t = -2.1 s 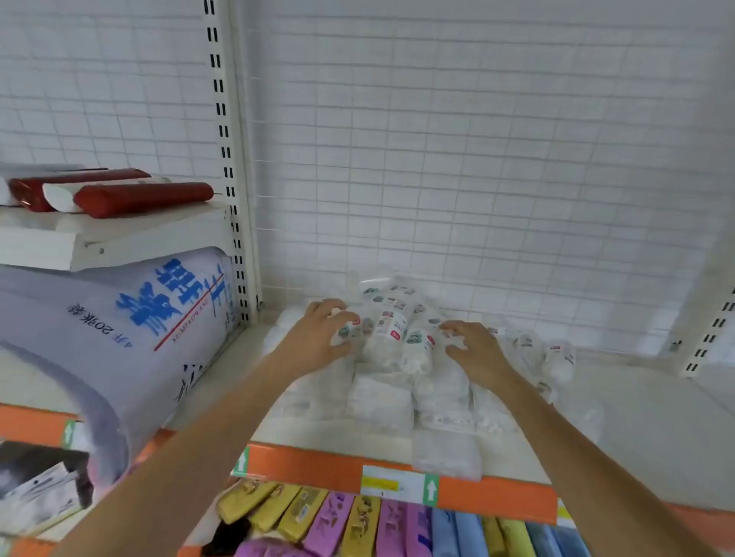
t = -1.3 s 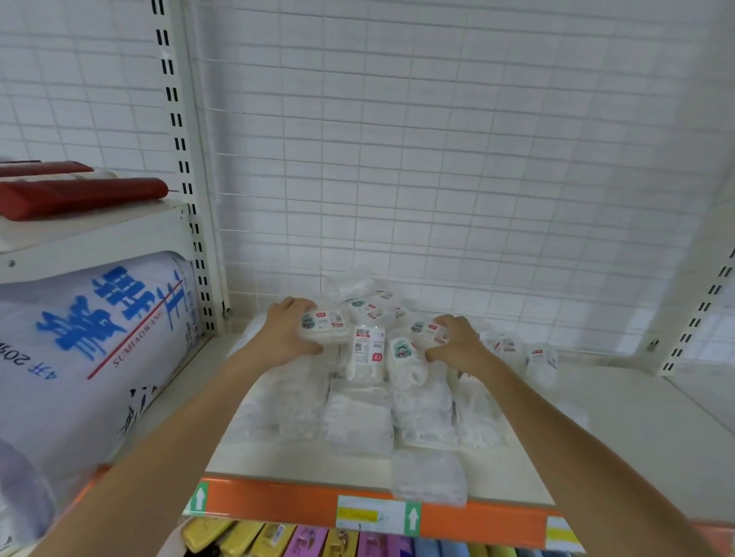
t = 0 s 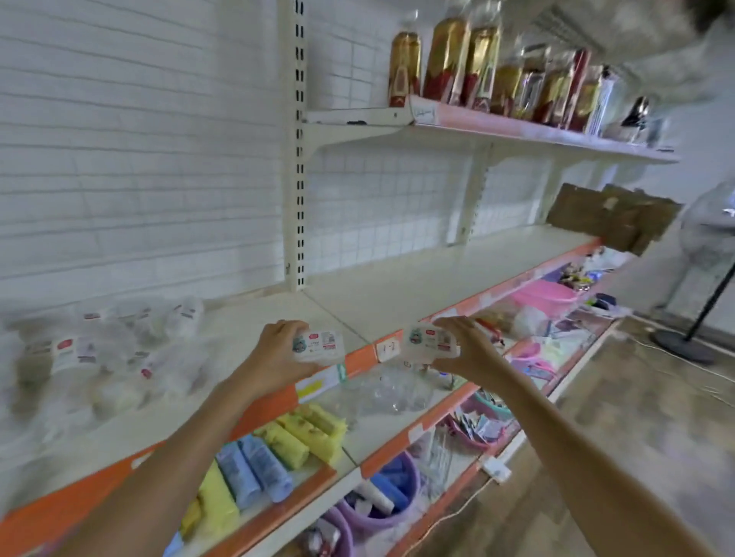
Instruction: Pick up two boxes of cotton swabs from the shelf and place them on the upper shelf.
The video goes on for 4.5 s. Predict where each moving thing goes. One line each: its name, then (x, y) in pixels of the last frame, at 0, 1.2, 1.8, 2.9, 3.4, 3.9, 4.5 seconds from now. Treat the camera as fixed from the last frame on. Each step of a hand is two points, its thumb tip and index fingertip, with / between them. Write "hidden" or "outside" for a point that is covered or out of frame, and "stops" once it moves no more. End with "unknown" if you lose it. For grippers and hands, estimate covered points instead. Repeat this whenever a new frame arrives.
clear rectangular cotton swab box: (318, 346) (335, 281) (323, 279) stops
clear rectangular cotton swab box: (432, 342) (381, 268) (347, 272) stops
left hand: (324, 366)/(307, 324) (338, 288)/(325, 278) (322, 285)/(314, 278) (395, 347)/(377, 348) outside outside outside
right hand: (435, 362)/(435, 319) (387, 276)/(378, 257) (356, 276)/(349, 267) (468, 309)/(459, 306) (458, 409)/(440, 397) (310, 554)/(273, 528) (43, 395)/(25, 367)

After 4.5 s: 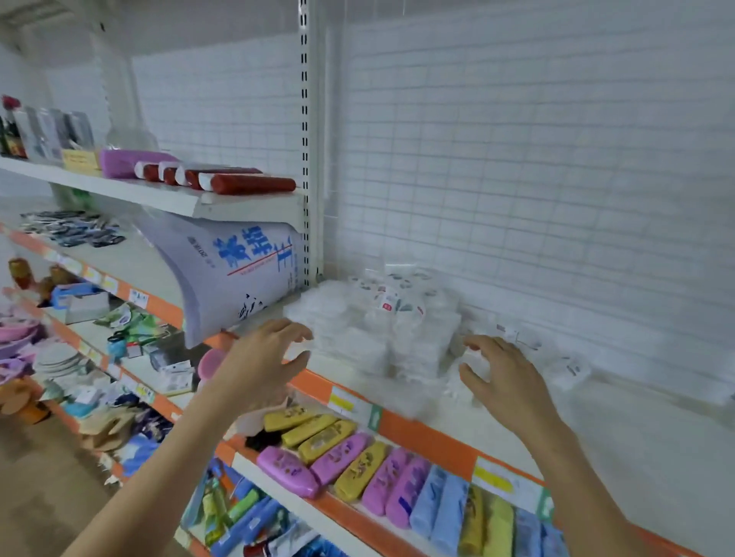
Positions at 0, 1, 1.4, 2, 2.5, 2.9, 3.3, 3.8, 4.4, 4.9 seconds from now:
clear rectangular cotton swab box: hidden hidden (348, 263) (344, 256) (472, 407) outside outside outside outside outside
clear rectangular cotton swab box: hidden (394, 275) (403, 271) (442, 293) outside outside outside outside outside outside
left hand: (306, 349)/(311, 335) (379, 296)/(375, 281) (361, 297)/(355, 280) (354, 287)/(372, 255) (472, 444)/(497, 390) outside/(670, 521) outside outside outside outside
right hand: (463, 365)/(464, 342) (392, 290)/(413, 278) (409, 291)/(421, 268) (455, 320)/(477, 286) outside outside outside outside outside outside

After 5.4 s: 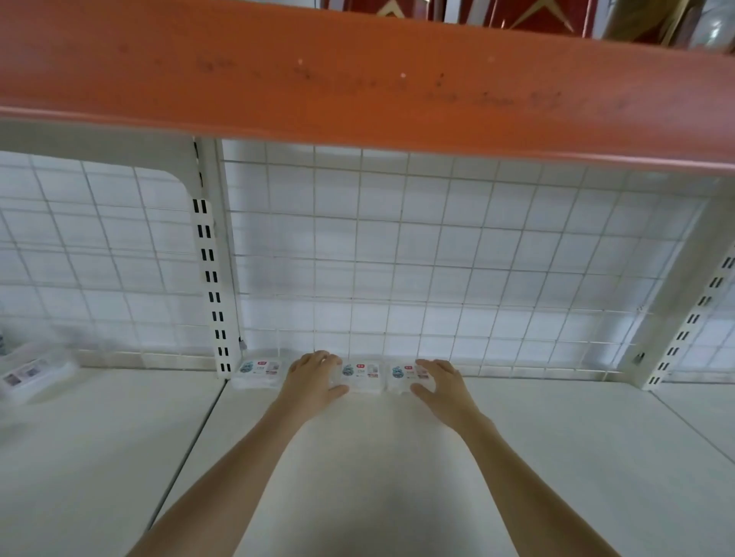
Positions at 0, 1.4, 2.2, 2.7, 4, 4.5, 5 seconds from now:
right hand: (414, 382)/(418, 357) outside outside outside outside outside outside

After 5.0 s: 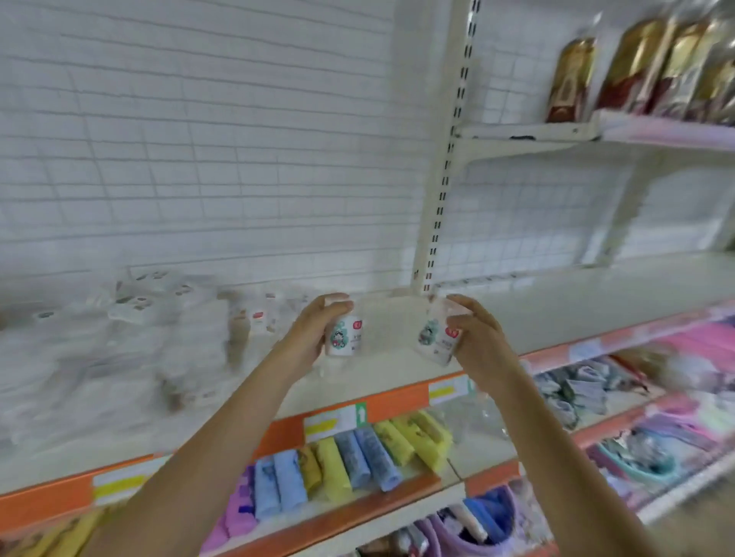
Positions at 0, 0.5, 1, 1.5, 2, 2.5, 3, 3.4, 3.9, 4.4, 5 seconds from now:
round cotton swab tub: (342, 330) (599, 381) (652, 335) (594, 285) (552, 273) stops
round cotton swab tub: (440, 333) (717, 416) outside (662, 290) (582, 269) (562, 268) stops
left hand: (356, 307)/(355, 298) (638, 363)/(618, 355) (688, 315)/(666, 309) (614, 271)/(597, 266) (566, 264)/(549, 255) (558, 263)/(542, 253) (562, 265)/(540, 251) (586, 276)/(573, 266) (672, 354)/(652, 349) outside outside
right hand: (441, 327)/(444, 303) (714, 400)/(726, 382) outside (661, 280)/(660, 271) (589, 266)/(579, 256) (570, 262)/(562, 252) (571, 261)/(568, 248) (624, 270)/(619, 258) (713, 346)/(697, 336) (730, 432)/(702, 428) (635, 542)/(594, 515)

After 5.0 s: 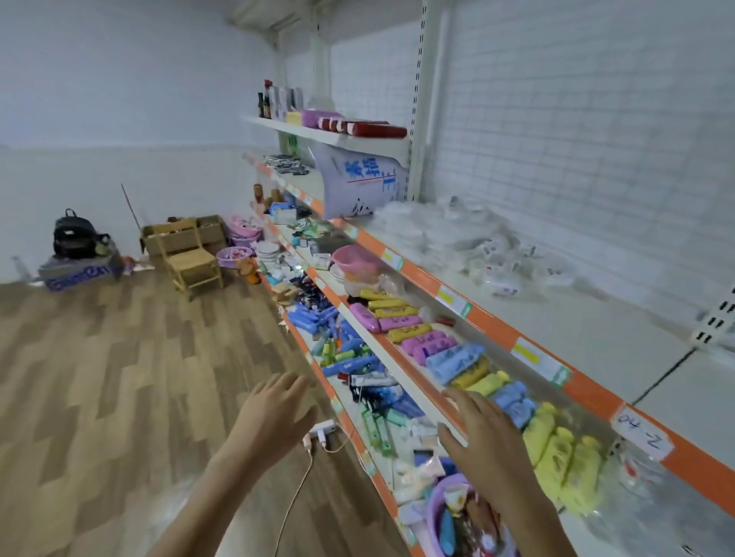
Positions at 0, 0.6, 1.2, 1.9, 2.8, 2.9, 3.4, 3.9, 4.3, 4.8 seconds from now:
clear rectangular cotton swab box: hidden hidden hidden (456, 218) (450, 205) (451, 199) (481, 226) (587, 363) outside outside
clear rectangular cotton swab box: hidden hidden hidden (469, 213) (470, 210) (472, 206) (523, 254) (634, 474) outside outside
left hand: (313, 419)/(310, 402) (379, 252)/(378, 244) (430, 197)/(436, 191) (442, 216)/(462, 206) (438, 207)/(451, 188) (439, 201)/(451, 179) (465, 230)/(483, 204) (552, 362)/(598, 338) (701, 405)/outside (730, 389)/outside
right hand: (438, 416)/(439, 381) (450, 267)/(455, 256) (457, 210)/(467, 203) (465, 224)/(475, 208) (466, 220)/(480, 201) (468, 218)/(481, 196) (510, 271)/(536, 240) (593, 480)/(684, 469) outside outside

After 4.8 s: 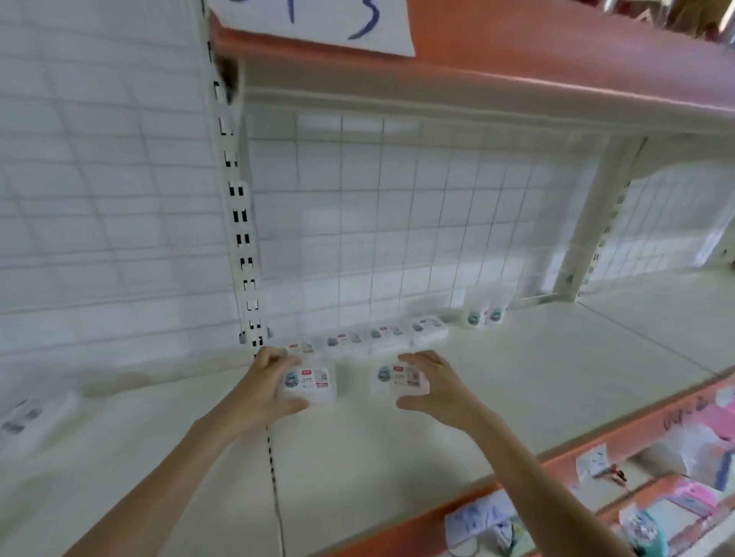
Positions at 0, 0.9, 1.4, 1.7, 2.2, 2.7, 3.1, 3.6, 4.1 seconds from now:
clear rectangular cotton swab box: (400, 378) (352, 364) (356, 369) (356, 369) (356, 369) hidden hidden hidden hidden
left hand: (310, 403)/(302, 358) (315, 393)/(279, 371) (270, 430)/(265, 402) outside unknown
right hand: (393, 400)/(398, 353) (358, 380)/(353, 348) (418, 403)/(411, 374) (488, 515)/(479, 481) outside unknown

